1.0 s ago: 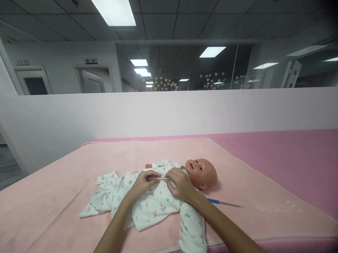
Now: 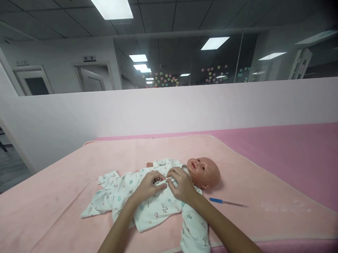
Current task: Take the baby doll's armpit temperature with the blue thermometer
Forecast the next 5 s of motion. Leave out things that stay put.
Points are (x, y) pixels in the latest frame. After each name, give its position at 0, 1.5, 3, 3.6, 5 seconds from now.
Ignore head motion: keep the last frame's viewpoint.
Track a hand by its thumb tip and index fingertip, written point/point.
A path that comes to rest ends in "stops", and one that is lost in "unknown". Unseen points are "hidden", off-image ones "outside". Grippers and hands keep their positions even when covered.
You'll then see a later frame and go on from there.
left hand: (166, 185)/(166, 182) (164, 186)/(166, 184) (165, 181)/(165, 184) (147, 188)/(152, 181) (154, 195)/(155, 193)
right hand: (171, 180)/(168, 180) (170, 181)/(168, 184) (166, 186)/(166, 184) (152, 193)/(151, 192) (159, 189)/(158, 192)

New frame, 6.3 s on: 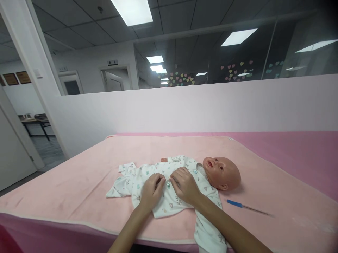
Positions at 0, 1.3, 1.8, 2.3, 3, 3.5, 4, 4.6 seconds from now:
blue-capped glass thermometer: (249, 208) (243, 196) (241, 203) (235, 206) (223, 213) (243, 203) (248, 207) (248, 207)
white patterned baby onesie: (169, 193) (169, 187) (169, 187) (169, 187) (169, 187) (169, 187) (169, 187) (170, 183)
left hand: (165, 179)/(166, 183) (170, 181)/(170, 180) (169, 182)/(170, 180) (169, 182)/(170, 181) (160, 180)/(163, 174) (196, 168)/(196, 169) (194, 172)/(196, 172) (193, 169)/(195, 167)
right hand: (173, 178)/(171, 181) (247, 191)/(244, 190) (232, 189)/(238, 204) (214, 139)/(209, 160) (215, 189)/(213, 207) (248, 189)/(247, 194) (222, 172)/(219, 169) (197, 172)/(190, 165)

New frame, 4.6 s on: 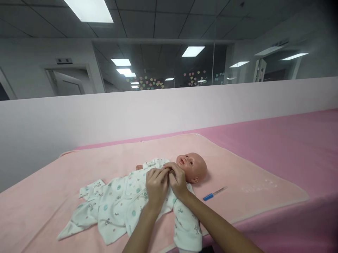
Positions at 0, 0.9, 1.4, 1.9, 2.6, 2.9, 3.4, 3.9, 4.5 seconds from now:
white patterned baby onesie: (144, 196) (145, 197) (143, 201) (144, 202) stops
left hand: (167, 174)/(170, 171) (155, 182)/(158, 180) (156, 183)/(158, 182) (155, 184)/(157, 179) (154, 185)/(154, 184) (143, 194)/(147, 195) (141, 194)/(143, 196) (143, 194)/(146, 193) (138, 194)/(139, 193)
right hand: (172, 175)/(165, 170) (174, 176)/(163, 168) (162, 184)/(154, 181) (160, 181)/(155, 178) (161, 179)/(158, 181) (162, 179)/(159, 181) (162, 179)/(160, 181) (162, 178)/(160, 181) (163, 176)/(161, 178)

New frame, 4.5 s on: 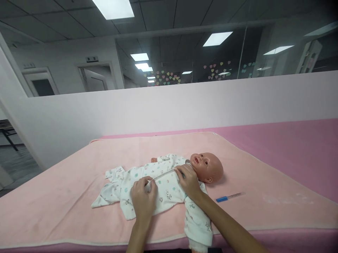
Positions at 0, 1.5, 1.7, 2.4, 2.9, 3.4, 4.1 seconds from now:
blue-capped glass thermometer: (230, 197) (182, 160) hidden hidden hidden hidden hidden
white patterned baby onesie: (160, 190) (163, 181) (161, 182) (164, 183) (162, 184) stops
left hand: (153, 182)/(153, 182) (166, 151)/(165, 149) (170, 154)/(170, 150) (168, 151)/(168, 156) (167, 152)/(165, 160) (167, 153)/(162, 162) (167, 153)/(163, 162)
right hand: (177, 169)/(174, 171) (191, 160)/(187, 165) (181, 158)/(176, 158) (189, 159)/(187, 160) (211, 149)/(202, 154) (214, 152)/(201, 155) (216, 152)/(202, 154)

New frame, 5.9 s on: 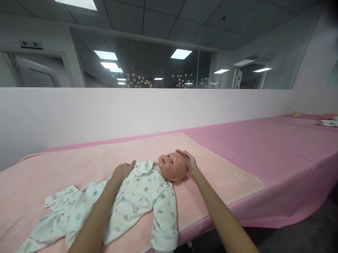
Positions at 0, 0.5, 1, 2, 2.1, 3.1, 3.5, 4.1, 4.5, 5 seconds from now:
blue-capped glass thermometer: hidden hidden hidden hidden hidden hidden (152, 160) (132, 169) (198, 193) (198, 192)
white patterned baby onesie: (129, 198) (129, 198) (129, 198) (129, 198) (129, 198) (121, 201) (120, 203) (117, 203) (117, 203) (121, 200)
left hand: (136, 162)/(132, 171) (136, 162)/(132, 172) (136, 162)/(132, 171) (144, 164)/(145, 167) (141, 161)/(142, 166) (136, 157)/(136, 169) (144, 162)/(140, 174) (152, 173)/(152, 173) (150, 169)/(151, 169) (149, 169)/(151, 167)
right hand: (183, 151)/(177, 151) (181, 152)/(177, 153) (181, 152)/(177, 154) (181, 152)/(179, 153) (181, 150)/(178, 150) (143, 168)/(143, 165) (167, 162)/(163, 167) (158, 171)/(151, 166) (211, 195)/(206, 192) (156, 175)/(151, 172)

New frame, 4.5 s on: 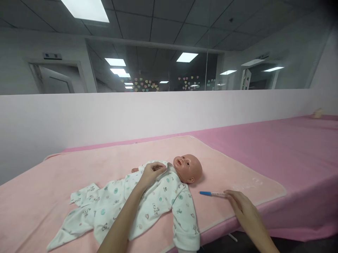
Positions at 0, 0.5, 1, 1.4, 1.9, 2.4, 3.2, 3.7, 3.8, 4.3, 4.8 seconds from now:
left hand: (167, 168)/(167, 169) (166, 169)/(166, 167) (167, 169)/(168, 166) (168, 170)/(169, 168) (167, 170)/(169, 168) (169, 178)/(171, 172) (167, 175)/(170, 173) (166, 170)/(169, 168) (166, 169)/(168, 168) (166, 172)/(168, 169) (168, 172)/(168, 169)
right hand: (229, 197)/(224, 194) (172, 175)/(167, 172) (173, 173)/(167, 169) (172, 172)/(167, 169) (170, 172)/(166, 169) (170, 172)/(167, 170) (172, 173)/(167, 173) (170, 174)/(164, 173) (170, 174)/(164, 172) (170, 174)/(167, 171) (171, 173)/(170, 166)

